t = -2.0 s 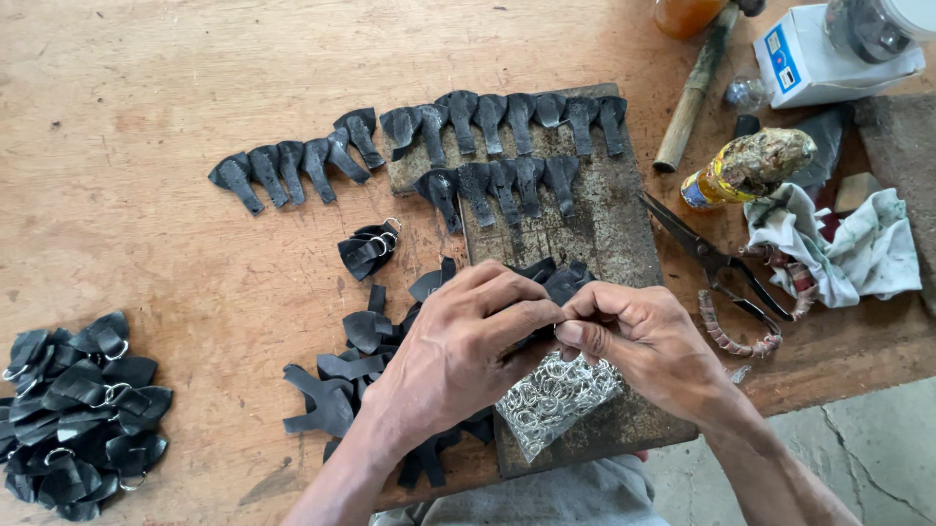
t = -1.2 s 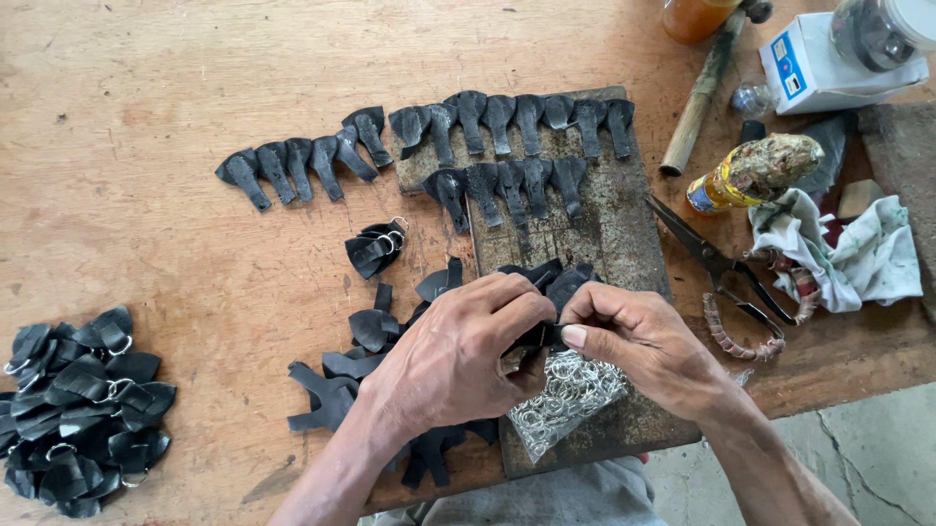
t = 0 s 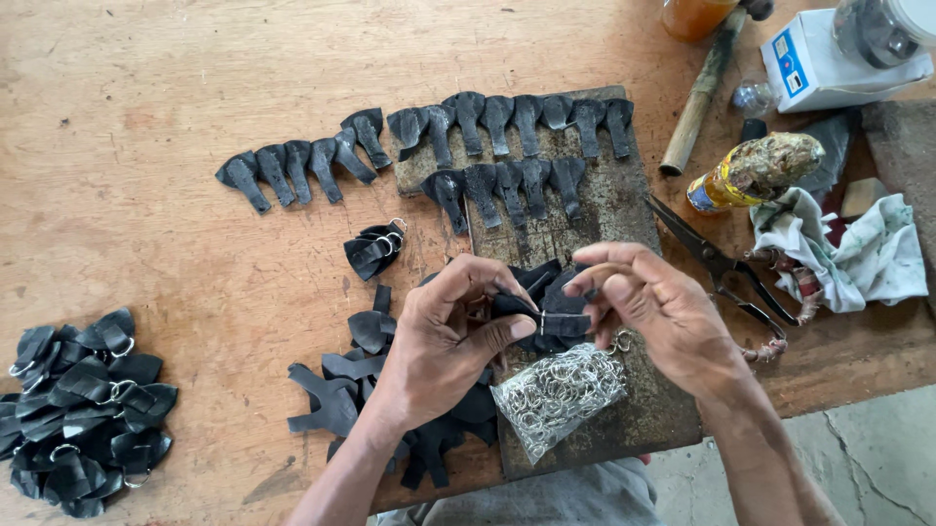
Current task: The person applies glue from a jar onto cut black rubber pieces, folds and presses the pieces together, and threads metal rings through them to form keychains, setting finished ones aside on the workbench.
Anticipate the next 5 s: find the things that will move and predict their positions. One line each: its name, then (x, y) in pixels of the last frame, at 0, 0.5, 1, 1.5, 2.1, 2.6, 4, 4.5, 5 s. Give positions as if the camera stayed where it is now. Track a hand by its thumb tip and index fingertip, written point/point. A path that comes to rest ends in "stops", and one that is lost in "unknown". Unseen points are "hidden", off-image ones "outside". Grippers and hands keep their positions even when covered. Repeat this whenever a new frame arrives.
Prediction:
black rubber piece: (529, 314) (531, 304) (529, 285) (540, 292) (542, 284) (551, 280) (544, 282) (539, 285) (533, 292)
small metal ring: (543, 321) (554, 312) (549, 293) (560, 286) (567, 273) (578, 267) (570, 276) (565, 285) (558, 287)
left hand: (528, 327)/(514, 291) (547, 331)/(534, 305) (535, 313)/(536, 300) (535, 314)/(535, 279) (537, 318)/(532, 255) (499, 281)/(501, 234) (530, 298)/(540, 272) (537, 304)/(535, 291) (525, 304)/(527, 292)
right hand: (608, 294)/(576, 278) (564, 325)/(562, 296) (553, 316)/(547, 277) (565, 299)/(557, 278) (575, 288)/(566, 269) (578, 282)/(571, 259) (570, 288)/(569, 268) (561, 297)/(560, 280) (571, 309)/(566, 279)

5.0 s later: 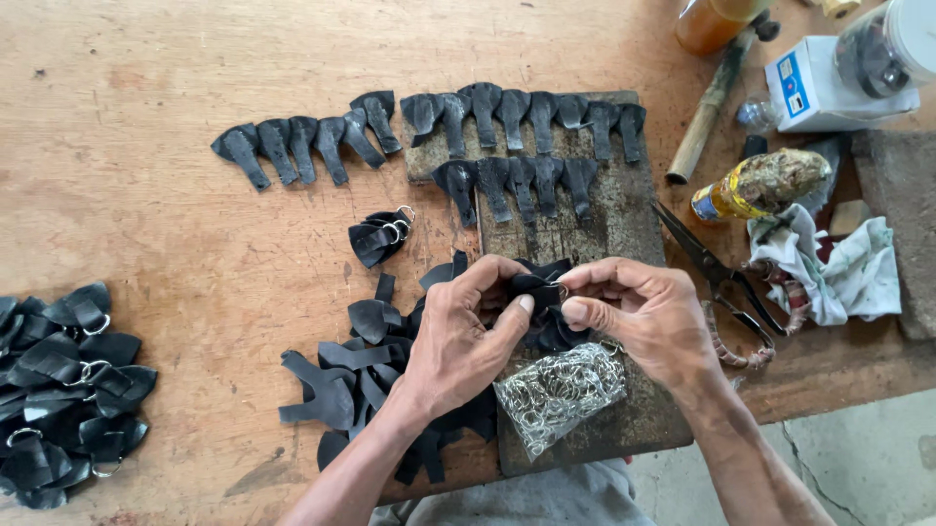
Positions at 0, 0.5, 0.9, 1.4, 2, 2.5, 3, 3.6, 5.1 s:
black rubber piece: (534, 291) (513, 310) (532, 316) (528, 302) (518, 313) (517, 317) (526, 304) (521, 313) hidden
small metal ring: (559, 286) (542, 296) (563, 316) (552, 305) hidden hidden (552, 302) (547, 307) hidden
left hand: (527, 302)/(529, 290) (534, 311)/(529, 289) (540, 331)/(538, 310) (529, 315)/(532, 292) (522, 321)/(525, 309) (518, 331)/(525, 319) (517, 317)/(526, 292) (509, 322)/(521, 302) (431, 267)/(440, 245)
right hand: (569, 310)/(564, 279) (549, 310)/(552, 304) (569, 337)/(563, 323) (545, 322)/(538, 296) (544, 317)/(537, 304) (538, 325)/(535, 312) (546, 322)/(543, 289) (536, 316)/(537, 299) (589, 422)/(537, 233)

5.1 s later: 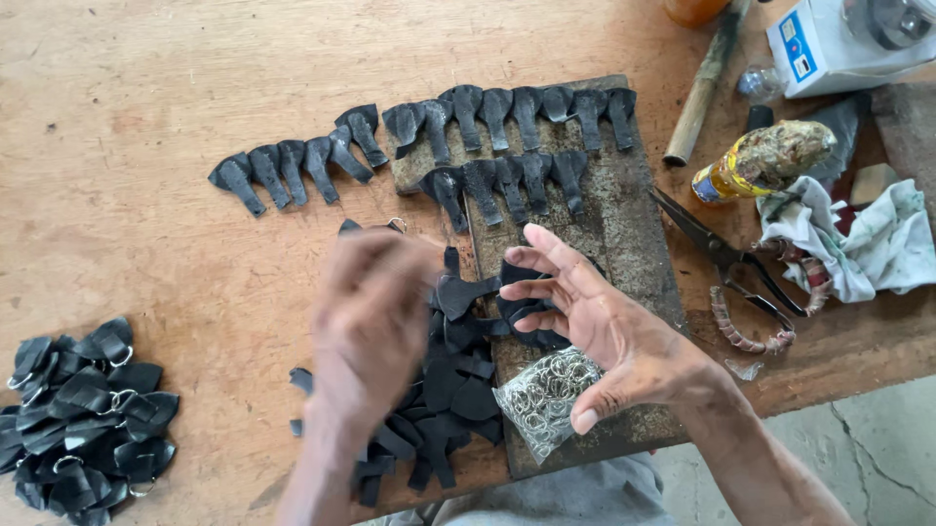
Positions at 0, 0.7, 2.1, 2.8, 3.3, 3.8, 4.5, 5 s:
left hand: (429, 274)/(434, 252) (562, 348)/(567, 318) (535, 310)/(532, 313) (542, 305)/(543, 302) (536, 311)/(531, 309) (541, 304)/(542, 301) (539, 309)/(543, 308) (543, 309)/(539, 309)
right hand: (590, 422)/(534, 230) (550, 459)/(525, 242) (521, 375)/(554, 249) (506, 423)/(549, 229) (522, 377)/(550, 245) (514, 394)/(554, 233) (522, 436)/(545, 236) (527, 382)/(553, 238)

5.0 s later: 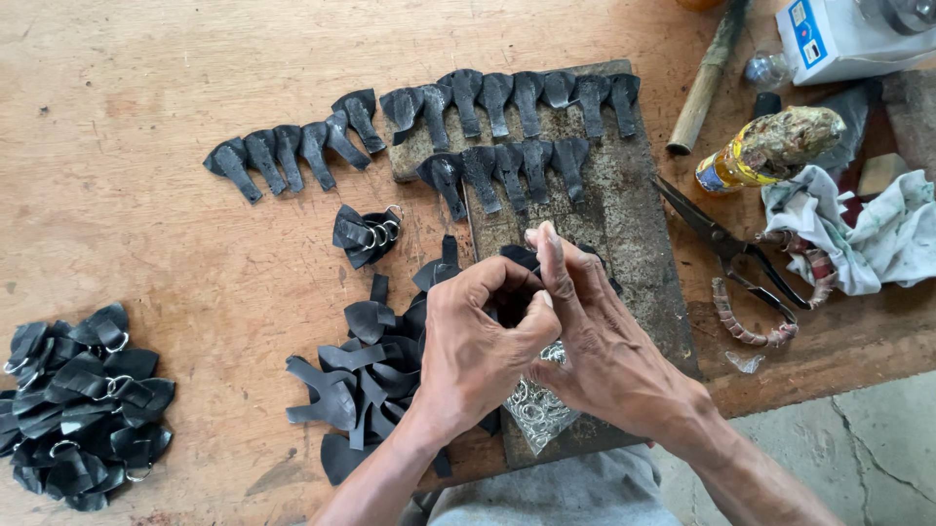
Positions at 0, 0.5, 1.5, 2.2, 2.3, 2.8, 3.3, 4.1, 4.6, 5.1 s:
black rubber piece: hidden (571, 278) (571, 278) (571, 278) (571, 278) (571, 278) (574, 278) (574, 276) (562, 272) (546, 276)
small metal ring: hidden (630, 327) (630, 310) (620, 281) (615, 277) (590, 258) (586, 256) (588, 254) (585, 258) (571, 267)
left hand: (542, 299)/(538, 299) (495, 295)/(496, 316) (610, 415)/(589, 400) (637, 420)/(581, 414) (622, 398)/(587, 395) (564, 300)/(559, 259) (564, 302)/(567, 252) (554, 315)/(562, 274) (551, 284)/(557, 266) (540, 283)/(550, 265)
right hand: (525, 372)/(553, 227) (642, 281)/(630, 188) (629, 327)/(621, 295) (623, 286)/(627, 270) (621, 278)/(628, 264) (599, 257)/(597, 252) (595, 255)/(595, 250) (593, 256)/(595, 247) (590, 267)/(589, 253) (586, 277)/(580, 254)

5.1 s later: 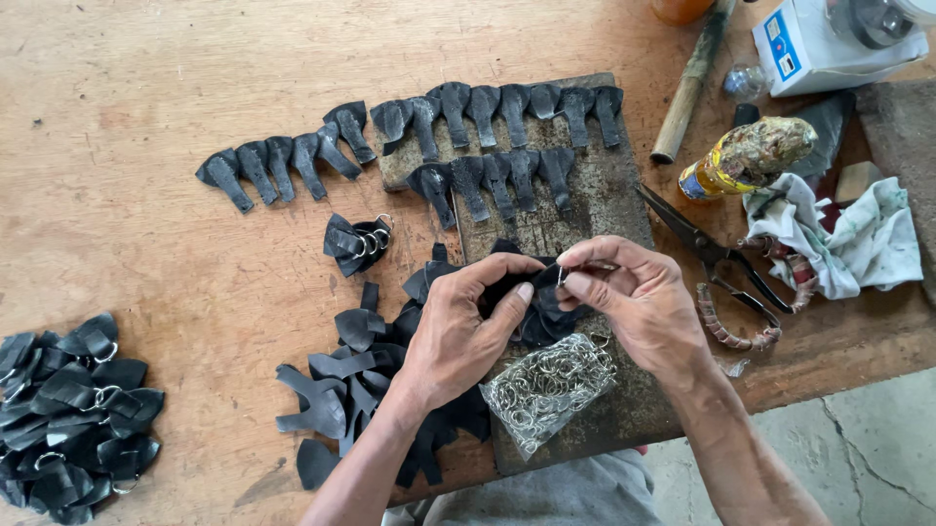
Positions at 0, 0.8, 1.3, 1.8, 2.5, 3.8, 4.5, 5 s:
black rubber piece: (535, 283) (532, 286) (553, 291) (541, 296) (535, 287) (519, 270) (526, 276) (532, 281)
small metal ring: (560, 275) (553, 283) (575, 271) (556, 280) (552, 287) (535, 274) (551, 282) (562, 275)
left hand: (529, 291)/(538, 273) (543, 288)/(538, 280) (502, 270)/(496, 233) (549, 312)/(543, 256) (529, 305)/(525, 272) (540, 296)/(529, 272) (535, 294)/(525, 287) (507, 281)/(522, 255)
right hand: (575, 284)/(569, 261) (552, 307)/(551, 271) (582, 285)/(577, 257) (569, 293)/(566, 269) (596, 279)/(593, 262) (555, 302)/(562, 263) (554, 304)/(547, 266) (563, 293)/(554, 265)

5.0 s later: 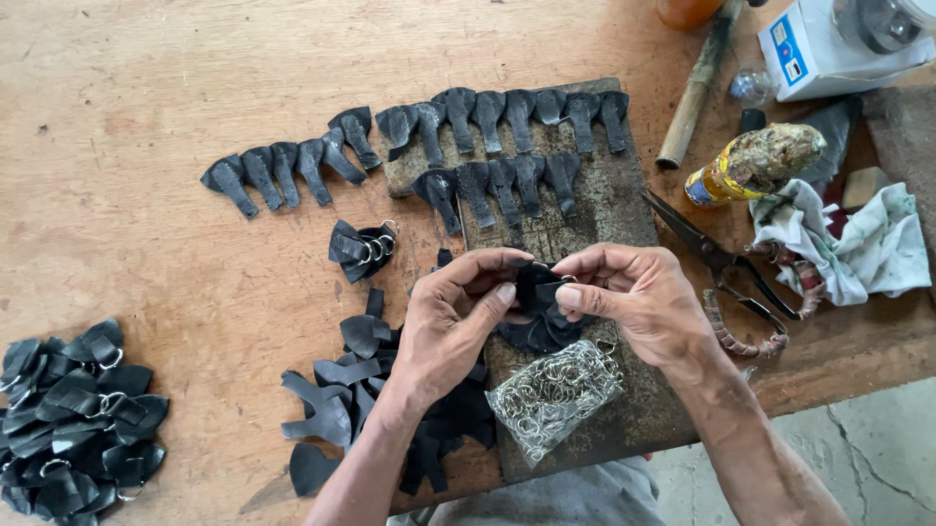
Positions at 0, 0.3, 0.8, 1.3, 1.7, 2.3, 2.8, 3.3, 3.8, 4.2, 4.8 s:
black rubber piece: (537, 286) (543, 288) (547, 286) (556, 284) (547, 284) (538, 287) (518, 313) (521, 300) (530, 311) (530, 340) hidden
small metal ring: (567, 281) (572, 283) (576, 277) (583, 270) (576, 274) (567, 288) (549, 307) (554, 303) (559, 310) hidden hidden
left hand: (512, 286)/(527, 260) (522, 298)/(536, 265) (524, 297)/(537, 261) (489, 263)/(504, 236) (502, 269)/(525, 259) (539, 301)/(541, 284) (528, 314)/(527, 308) (531, 312)/(527, 294) (527, 327)/(529, 306) (532, 346)/(532, 343) (502, 354)/(502, 332)
right hand: (568, 298)/(558, 270) (572, 298)/(565, 274) (574, 290)/(568, 269) (575, 284)/(571, 261) (568, 286)/(565, 265) (561, 300)/(557, 276) (542, 307)/(546, 295) (558, 311)/(560, 306) (553, 329)/(544, 300) (547, 341)/(544, 329) (533, 352)/(524, 318)

